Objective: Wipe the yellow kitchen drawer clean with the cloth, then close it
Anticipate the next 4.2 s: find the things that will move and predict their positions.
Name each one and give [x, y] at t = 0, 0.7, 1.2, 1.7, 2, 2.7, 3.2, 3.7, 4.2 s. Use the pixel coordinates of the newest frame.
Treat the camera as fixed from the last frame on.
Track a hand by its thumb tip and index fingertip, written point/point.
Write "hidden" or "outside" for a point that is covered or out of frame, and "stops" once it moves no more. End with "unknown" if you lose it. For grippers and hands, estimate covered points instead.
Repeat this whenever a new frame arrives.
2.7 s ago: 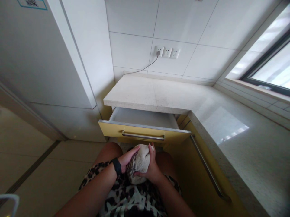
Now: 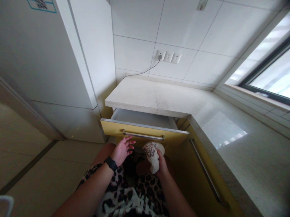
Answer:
white patterned cloth: [153, 153] [148, 152] [149, 151] [160, 145] [168, 140] [156, 138] [165, 141] [176, 145] [161, 148]

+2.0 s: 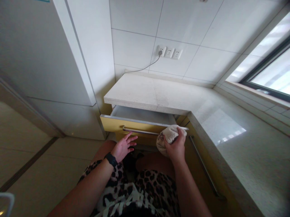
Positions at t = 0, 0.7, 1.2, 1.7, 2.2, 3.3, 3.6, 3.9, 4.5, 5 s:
white patterned cloth: [168, 137] [156, 135] [165, 138] [176, 141] [160, 145] [161, 147] [161, 148] [167, 148] [169, 147] [169, 144]
left hand: [127, 137]/[132, 133] [128, 138]/[132, 133] [129, 138]/[133, 132] [128, 137]/[132, 132] [123, 133]/[127, 130] [123, 134]/[126, 132] stops
right hand: [165, 137]/[179, 127] [153, 139]/[161, 126] [166, 139]/[174, 130] [176, 141]/[186, 134] [163, 140]/[171, 138] unknown

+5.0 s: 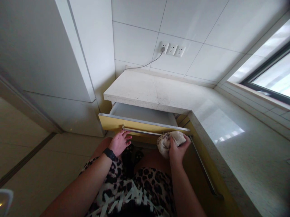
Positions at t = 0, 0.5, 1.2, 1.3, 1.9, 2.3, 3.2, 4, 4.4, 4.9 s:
white patterned cloth: [169, 142] [165, 135] [151, 133] stops
right hand: [172, 138]/[183, 135] [160, 140]/[168, 129] [148, 142]/[150, 130] stops

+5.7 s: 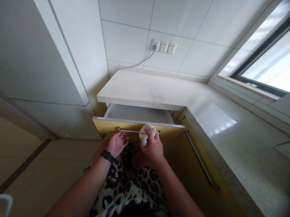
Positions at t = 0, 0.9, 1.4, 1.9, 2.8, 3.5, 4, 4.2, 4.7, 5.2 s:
white patterned cloth: [146, 133] [162, 139] [153, 145] [150, 146] [157, 146] [163, 140] [161, 139] [160, 139] [160, 138] [135, 132]
right hand: [144, 143]/[145, 130] [161, 139]/[167, 133] [158, 139]/[164, 136] [154, 139]/[158, 137] [162, 138]/[162, 137] [164, 136]/[170, 131] [160, 137]/[167, 130] [159, 137]/[166, 129] [158, 138]/[165, 129] [134, 141]/[134, 129]

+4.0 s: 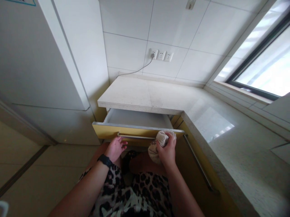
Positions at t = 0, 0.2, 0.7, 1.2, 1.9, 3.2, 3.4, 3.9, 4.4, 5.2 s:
white patterned cloth: [159, 143] [159, 143] [159, 142] [134, 136] [141, 136] [150, 139] stops
right hand: [159, 141]/[165, 134] [158, 141]/[164, 133] [157, 141]/[163, 133] [133, 145]/[133, 133] [142, 145]/[141, 134] [149, 146]/[150, 135] stops

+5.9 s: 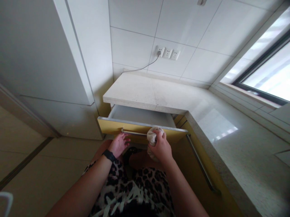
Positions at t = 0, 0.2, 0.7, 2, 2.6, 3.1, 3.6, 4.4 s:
white patterned cloth: [153, 137] [153, 137] [153, 137] [153, 137] [135, 134] [163, 139] [166, 129] [125, 121]
right hand: [151, 144]/[154, 133] [151, 143]/[154, 133] [151, 143]/[154, 133] [151, 144]/[154, 133] [133, 141]/[134, 129] [164, 139]/[168, 130] [163, 128]/[167, 121] [119, 121]/[121, 116]

